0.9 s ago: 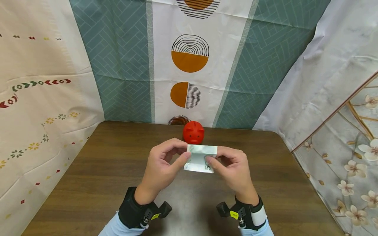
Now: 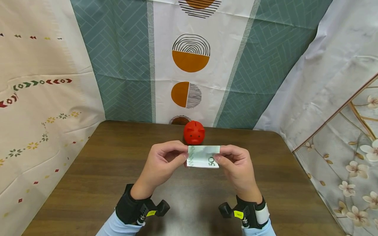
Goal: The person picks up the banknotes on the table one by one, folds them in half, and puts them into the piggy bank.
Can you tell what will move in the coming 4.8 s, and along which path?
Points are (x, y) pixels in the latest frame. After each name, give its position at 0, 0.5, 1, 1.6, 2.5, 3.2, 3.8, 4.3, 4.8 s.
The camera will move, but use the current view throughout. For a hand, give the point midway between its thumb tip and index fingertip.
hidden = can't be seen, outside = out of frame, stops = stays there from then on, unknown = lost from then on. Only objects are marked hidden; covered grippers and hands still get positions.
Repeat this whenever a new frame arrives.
green and white 50 banknote: (203, 157) (202, 162) (201, 166) (201, 168) (202, 163) (201, 145) (204, 160) (200, 162) (200, 162)
left hand: (187, 155) (189, 158) (197, 163) (197, 162) unknown
right hand: (214, 154) (211, 158) (202, 163) (201, 162) (209, 155) (198, 153) unknown

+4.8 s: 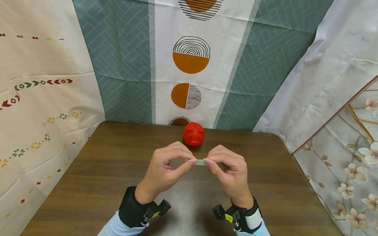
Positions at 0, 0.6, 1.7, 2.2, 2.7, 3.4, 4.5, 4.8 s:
left hand: (194, 161) (196, 160) (193, 154) (190, 150) (188, 152) (195, 162) (193, 162) (191, 160)
right hand: (205, 162) (204, 154) (204, 156) (207, 154) (208, 156) (200, 162) (204, 162) (206, 160)

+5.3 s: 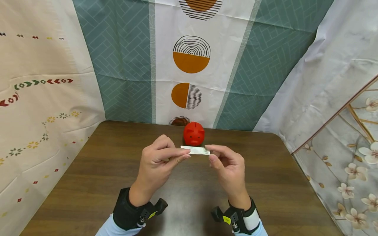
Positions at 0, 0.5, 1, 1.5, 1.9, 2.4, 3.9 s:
green and white 50 banknote: (196, 151) (199, 154) (202, 156) (202, 159) (203, 156) (201, 153) (201, 158)
left hand: (188, 156) (187, 153) (189, 152) (192, 154) (188, 150) (187, 149) (197, 160)
right hand: (207, 154) (207, 159) (206, 154) (202, 159) (206, 156) (209, 154) (200, 160)

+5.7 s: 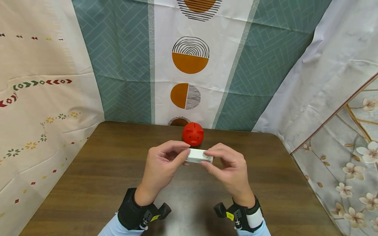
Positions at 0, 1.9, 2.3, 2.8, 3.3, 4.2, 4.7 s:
left hand: (188, 151) (194, 163) (191, 161) (194, 158) (196, 162) (192, 159) (190, 159)

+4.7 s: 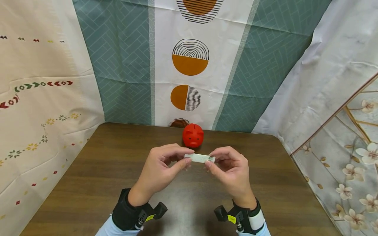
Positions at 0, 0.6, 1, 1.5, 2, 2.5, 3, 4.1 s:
green and white 50 banknote: (200, 158) (200, 161) (200, 163) (199, 168) (199, 164) (201, 161) (201, 160) (200, 157)
left hand: (190, 160) (192, 161) (195, 163) (196, 166) (192, 163) (190, 160) (191, 159) (193, 158)
right hand: (207, 160) (206, 166) (200, 165) (198, 168) (201, 165) (206, 162) (207, 160) (201, 159)

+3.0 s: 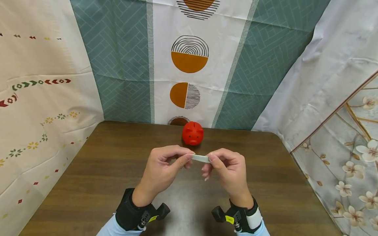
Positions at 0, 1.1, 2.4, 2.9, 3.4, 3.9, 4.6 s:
right hand: (206, 159) (200, 157) (203, 157) (198, 158) (198, 158) (202, 157) (204, 156)

